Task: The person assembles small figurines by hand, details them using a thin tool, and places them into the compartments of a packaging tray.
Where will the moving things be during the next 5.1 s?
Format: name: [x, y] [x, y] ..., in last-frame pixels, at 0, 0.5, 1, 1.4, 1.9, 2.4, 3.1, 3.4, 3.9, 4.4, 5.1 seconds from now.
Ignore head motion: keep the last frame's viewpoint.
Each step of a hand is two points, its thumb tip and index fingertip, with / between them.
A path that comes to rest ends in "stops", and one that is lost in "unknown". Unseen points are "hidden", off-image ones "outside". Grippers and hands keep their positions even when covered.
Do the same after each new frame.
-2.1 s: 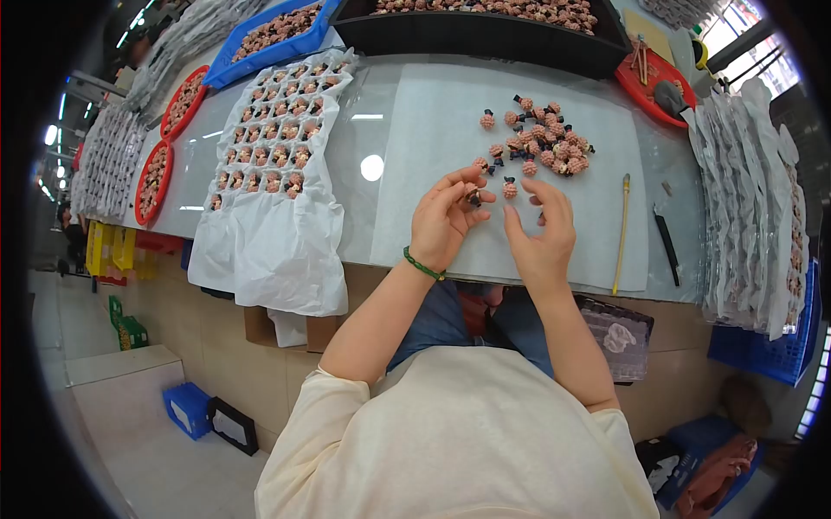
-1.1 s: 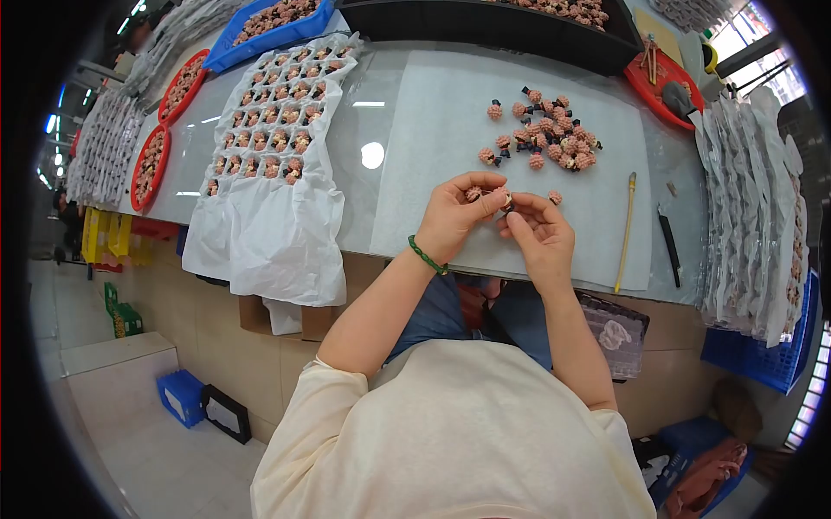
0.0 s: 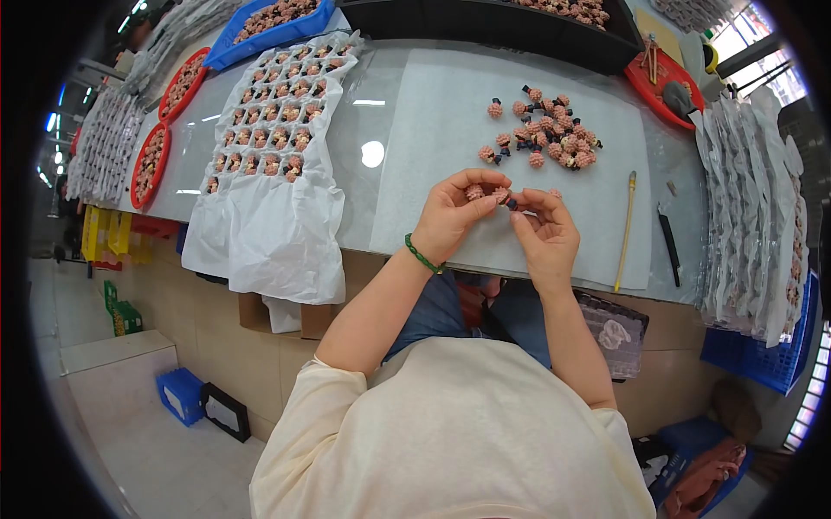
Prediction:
pink-haired figurine: [474, 193] [488, 187] [491, 208] [207, 184] [215, 187] [223, 191] stops
pink-haired figurine: [504, 197] [516, 209] [507, 210] [213, 173] [217, 184] [222, 196] stops
pink-haired figurine: [488, 153] [488, 153] [488, 153] [488, 153] [488, 153] [488, 153] [504, 192] [502, 202] [505, 198] [503, 192] [486, 194]
pink-haired figurine: [554, 195] [554, 195] [554, 195] [554, 195] [554, 195] [554, 195] [554, 195] [554, 195] [554, 195] [554, 195] [512, 199]
left hand: [495, 197]/[501, 176] [496, 191]/[502, 167] [502, 222]/[503, 186] [227, 174]/[214, 159] [241, 183]/[225, 181] [430, 172]/[440, 131] [496, 183]/[504, 172] [497, 191]/[508, 184] [496, 196]/[508, 180] [491, 192]/[504, 172] [503, 195]/[517, 190]
right hand: [515, 216]/[526, 189] [521, 212]/[528, 195] [531, 206]/[523, 203] [540, 201]/[518, 199] [532, 206]/[514, 205] [525, 210]/[510, 206] [519, 211]/[517, 193] [513, 215]/[511, 199] [515, 217]/[527, 190] [512, 222]/[532, 193] [522, 206]/[531, 175]

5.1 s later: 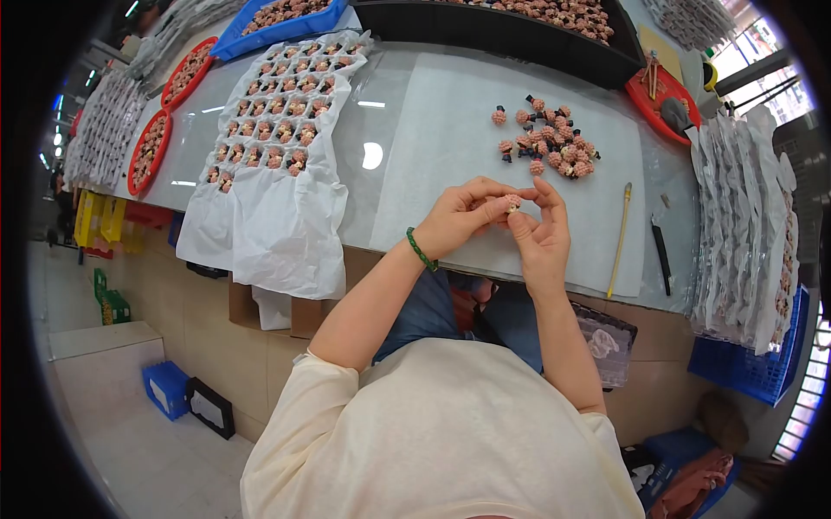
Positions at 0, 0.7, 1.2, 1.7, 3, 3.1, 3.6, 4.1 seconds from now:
pink-haired figurine: [488, 198] [472, 200] [476, 201] [482, 196] [236, 183] [239, 177] stops
pink-haired figurine: [513, 204] [510, 207] [507, 208] [519, 208] [239, 187] stops
left hand: [506, 199]/[518, 195] [501, 201]/[505, 198] [501, 204]/[510, 196] [498, 196]/[503, 178] [247, 185]/[232, 173] [250, 180]/[236, 170] [259, 186]/[240, 174] [290, 174]/[278, 145]
right hand: [523, 210]/[533, 182] [518, 221]/[520, 198] [513, 224]/[529, 197] [525, 214]/[537, 191] unknown

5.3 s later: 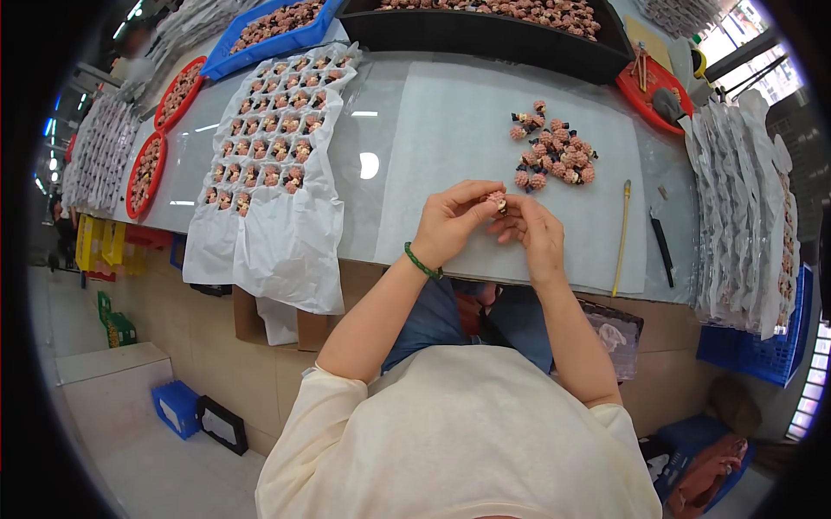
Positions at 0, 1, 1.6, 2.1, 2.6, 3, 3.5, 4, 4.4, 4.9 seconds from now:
pink-haired figurine: [497, 202] [497, 208] [498, 205] [480, 189] [474, 202] hidden hidden hidden [470, 205] [473, 204]
pink-haired figurine: [522, 179] [522, 179] [522, 179] [522, 179] [507, 203] [496, 206] [497, 210] stops
left hand: [496, 207]/[503, 184] [487, 198]/[499, 188] [491, 203]/[501, 187] [467, 180]/[487, 174] [491, 193]/[499, 186] [488, 198]/[502, 189] [489, 203]/[504, 193] [489, 201]/[503, 193] [494, 206]/[501, 184] [494, 208]/[503, 189]
right hand: [510, 208]/[501, 201] [508, 221]/[511, 204] [508, 219]/[520, 194] [520, 203]/[531, 184] [506, 211]/[507, 185] [513, 218]/[511, 199] [509, 222]/[508, 205] [507, 224]/[513, 201] [505, 225]/[519, 197] [504, 224]/[515, 193]

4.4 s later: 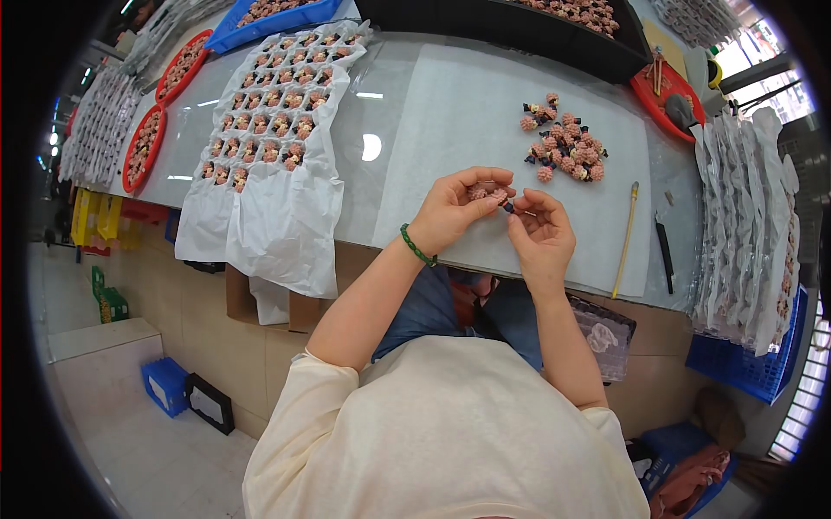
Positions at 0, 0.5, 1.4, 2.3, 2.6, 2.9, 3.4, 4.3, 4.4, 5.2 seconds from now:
pink-haired figurine: [476, 193] [479, 192] [498, 201] hidden hidden hidden [262, 180] stops
pink-haired figurine: [503, 200] [507, 203] [508, 203] hidden hidden hidden [261, 187] stops
left hand: [502, 196]/[510, 174] [500, 198]/[511, 179] [507, 215]/[515, 179] [260, 180]/[246, 168] [281, 186]/[258, 170] [280, 176]/[254, 161] [497, 224]/[505, 207] [499, 225]/[511, 206] [508, 216]/[523, 174] unknown
right hand: [510, 217]/[527, 190] [510, 215]/[524, 184] [527, 206]/[525, 195] [533, 203]/[519, 197] [534, 204]/[520, 200] [521, 214]/[518, 205] [619, 293]/[613, 261] [649, 478]/[663, 472] [645, 490]/[658, 486] [638, 515]/outside

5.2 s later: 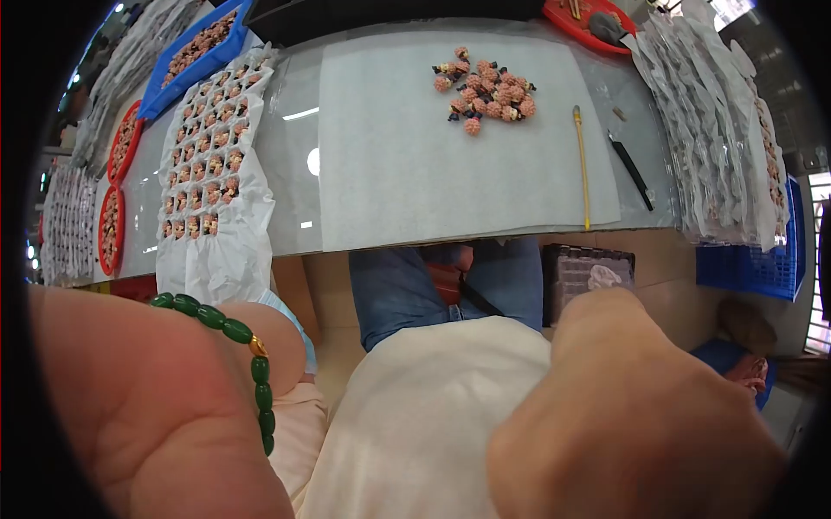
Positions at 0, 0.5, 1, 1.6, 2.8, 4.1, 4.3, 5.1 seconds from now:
pink-haired figurine: [473, 126] [473, 126] [473, 126] [473, 126] [445, 165] [446, 167] [445, 165] [453, 169]

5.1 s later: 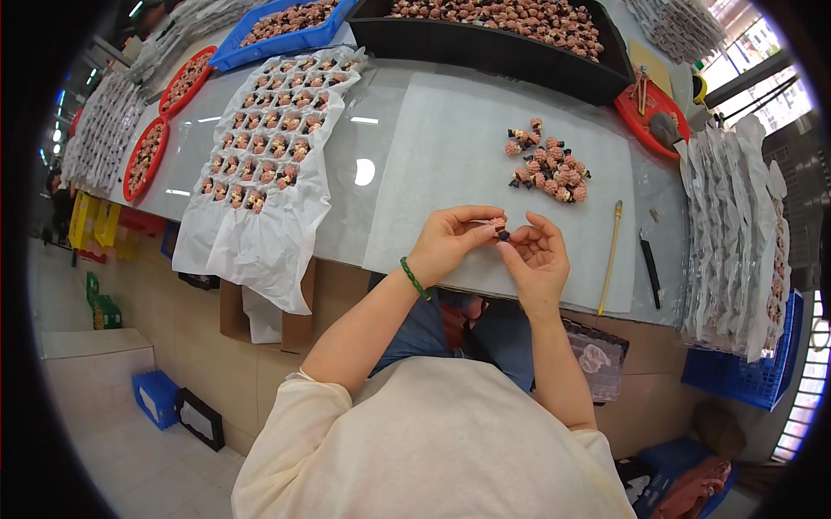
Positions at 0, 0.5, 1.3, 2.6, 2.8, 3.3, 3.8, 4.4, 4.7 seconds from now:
pink-haired figurine: [500, 230] [501, 232] [496, 233] [493, 232] [490, 223] [461, 233] hidden hidden hidden
pink-haired figurine: [521, 175] [521, 175] [521, 175] [521, 175] [521, 175] [516, 175] [492, 222] stops
left hand: [493, 224]/[502, 212] [494, 220]/[503, 214] [488, 223]/[502, 216] [489, 225]/[501, 212] [481, 212]/[495, 205] [469, 199]/[487, 193] [483, 213]/[498, 212] stops
right hand: [503, 246]/[526, 213] [504, 245]/[523, 214] [490, 249]/[510, 215] [493, 251]/[517, 219] [501, 249]/[520, 221] [519, 185]/[508, 152] [504, 235]/[516, 207] [501, 240]/[506, 212] [500, 242]/[511, 213]

